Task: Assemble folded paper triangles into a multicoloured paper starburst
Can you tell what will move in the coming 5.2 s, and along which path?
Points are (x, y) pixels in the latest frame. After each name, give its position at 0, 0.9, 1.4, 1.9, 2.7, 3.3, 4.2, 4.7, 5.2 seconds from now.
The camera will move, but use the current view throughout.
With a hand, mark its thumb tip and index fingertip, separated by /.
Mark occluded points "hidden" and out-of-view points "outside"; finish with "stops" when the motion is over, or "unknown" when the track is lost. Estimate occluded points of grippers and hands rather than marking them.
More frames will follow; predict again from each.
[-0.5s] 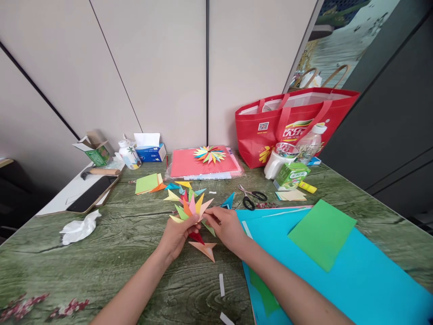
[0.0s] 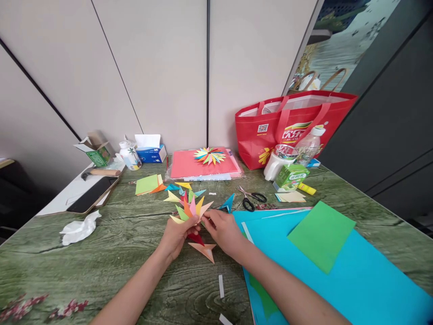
right hand: (204, 218)/(204, 221) (201, 222)/(197, 220) (201, 223)/(197, 222) (200, 227)/(200, 224) (203, 222)/(198, 222) (203, 225)/(198, 224) (203, 219)/(199, 220) stops

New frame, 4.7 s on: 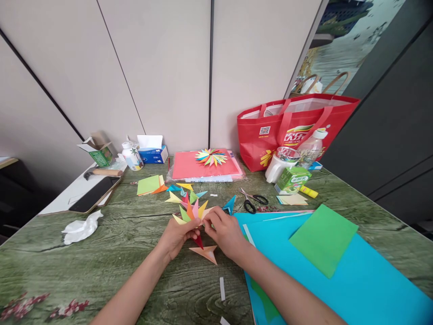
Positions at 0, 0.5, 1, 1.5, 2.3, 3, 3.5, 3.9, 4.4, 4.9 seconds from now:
multicoloured paper starburst: (191, 213) (189, 207) (182, 202) (179, 202) (179, 202) (182, 203) (188, 208) (190, 209) stops
red folded paper triangle: (199, 241) (199, 241) (199, 241) (199, 241) (194, 240) (205, 208) (206, 210) (207, 209) (212, 208) (224, 210)
white tape backing strip: hidden (200, 219) (195, 248) (195, 286) stops
left hand: (202, 220)/(199, 222) (195, 213)/(194, 212) (186, 207)/(187, 207) (183, 205)/(185, 204) (186, 207)/(188, 205) (190, 209)/(190, 205) (198, 215)/(196, 213) (199, 216)/(199, 211) (198, 215)/(197, 212) (200, 217)/(200, 214)
right hand: (207, 221)/(206, 224) (207, 220)/(206, 223) (204, 242)/(206, 245) (215, 207)/(215, 208) (202, 239)/(191, 239) (206, 214)/(205, 212) (208, 212)/(207, 207) (207, 213)/(208, 211) (211, 210)/(213, 207) (207, 214)/(219, 216)

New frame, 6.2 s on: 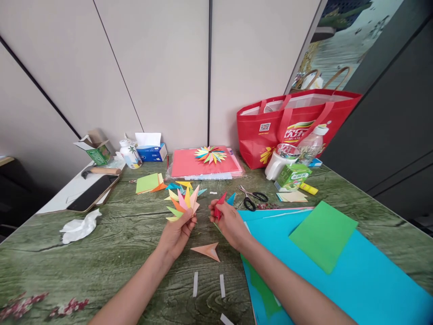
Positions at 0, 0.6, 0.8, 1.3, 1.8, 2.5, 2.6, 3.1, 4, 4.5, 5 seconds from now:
red folded paper triangle: (220, 206) (211, 205) (211, 205) (210, 205) (209, 205) (205, 205) (205, 205) (205, 206) (203, 205) (204, 206) (207, 205)
left hand: (193, 211)/(192, 208) (198, 214)/(198, 209) (199, 215)/(199, 211) (199, 215)/(199, 212) (198, 214)/(199, 212) (198, 214)/(197, 211) (198, 214)/(197, 211) (197, 214)/(197, 212) (197, 213)/(196, 211) (198, 214)/(198, 214) (200, 217)/(199, 212)
right hand: (216, 202)/(212, 204) (207, 212)/(206, 208) (205, 214)/(208, 208) (206, 210)/(207, 207) (205, 214)/(213, 208) (211, 216)/(205, 210) (211, 216)/(206, 207) (210, 217)/(201, 216) (206, 218)/(200, 215) (203, 217)/(207, 212) (204, 216)/(207, 211)

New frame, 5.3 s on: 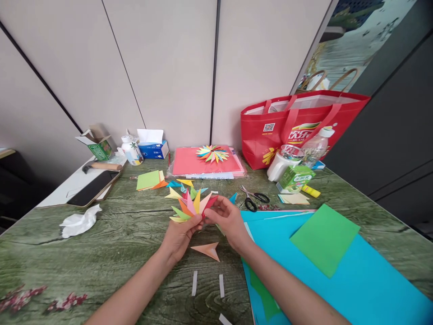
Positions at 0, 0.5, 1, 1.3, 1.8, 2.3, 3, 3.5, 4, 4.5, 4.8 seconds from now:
multicoloured paper starburst: (192, 208) (192, 207) (193, 209) (196, 207) (193, 209) (192, 209) (192, 217) (193, 236) (193, 217) (193, 209) (190, 205)
red folded paper triangle: (210, 205) (211, 209) (213, 211) (215, 209) (215, 213) (215, 214) (218, 213) (213, 218) (220, 214) (214, 205) (207, 202)
left hand: (203, 216)/(200, 210) (200, 215)/(198, 212) (203, 217)/(201, 214) (203, 214)/(203, 213) (204, 218)/(202, 214) (203, 217)/(201, 213) (204, 223)/(199, 211) (196, 230)/(203, 219) (205, 222)/(201, 217) (205, 217)/(203, 209) (200, 213)/(198, 206)
right hand: (208, 211)/(209, 204) (209, 208)/(210, 210) (206, 212)/(211, 212) (209, 209)/(211, 207) (206, 212)/(210, 214) (206, 213)/(210, 215) (207, 218)/(207, 214) (209, 229)/(211, 225) (205, 225)/(211, 215) (209, 211)/(212, 204) (210, 209)/(210, 209)

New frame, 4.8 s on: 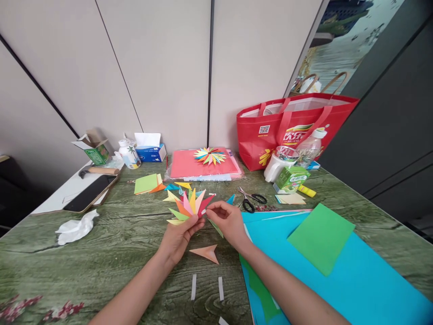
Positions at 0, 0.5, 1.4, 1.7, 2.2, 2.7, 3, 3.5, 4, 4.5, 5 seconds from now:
right hand: (208, 211)/(209, 211) (206, 217)/(205, 218) (208, 216)/(205, 219) (207, 217)/(204, 219) (211, 226)/(205, 223) (210, 227)/(205, 224) (208, 226)/(207, 226) (208, 222)/(207, 226) (208, 222)/(208, 225) (209, 217)/(208, 220) (210, 212)/(210, 213)

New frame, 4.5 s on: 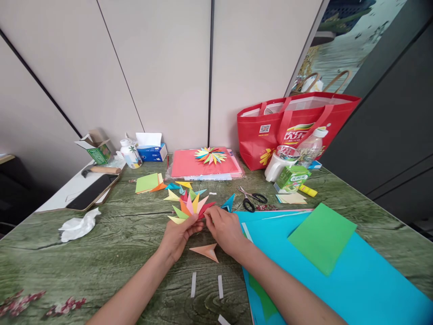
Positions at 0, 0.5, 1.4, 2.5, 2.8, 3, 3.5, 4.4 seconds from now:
multicoloured paper starburst: (189, 209) (187, 206) (187, 205) (178, 198) (179, 199) (182, 200) (186, 205) (188, 206)
red folded paper triangle: (205, 209) (203, 208) (203, 205) (189, 192) (192, 195) (195, 196) (201, 203) (202, 203)
blue folded paper triangle: (229, 202) (229, 202) (229, 202) (227, 201) (222, 205) (210, 204) (208, 209) (208, 209)
white tape backing strip: hidden (206, 210) (203, 214) (183, 270) stops
left hand: (199, 216)/(199, 213) (198, 215)/(196, 211) (195, 214)/(195, 209) (182, 204)/(184, 203) (186, 205)/(186, 203) (189, 207)/(189, 205) (195, 212)/(190, 205) (194, 212)/(191, 204)
right hand: (209, 215)/(208, 218) (210, 211)/(210, 211) (205, 219)/(205, 222) (220, 206)/(225, 201) (217, 207)/(220, 204) (211, 208)/(217, 194) (209, 209)/(212, 209) (206, 211)/(208, 210)

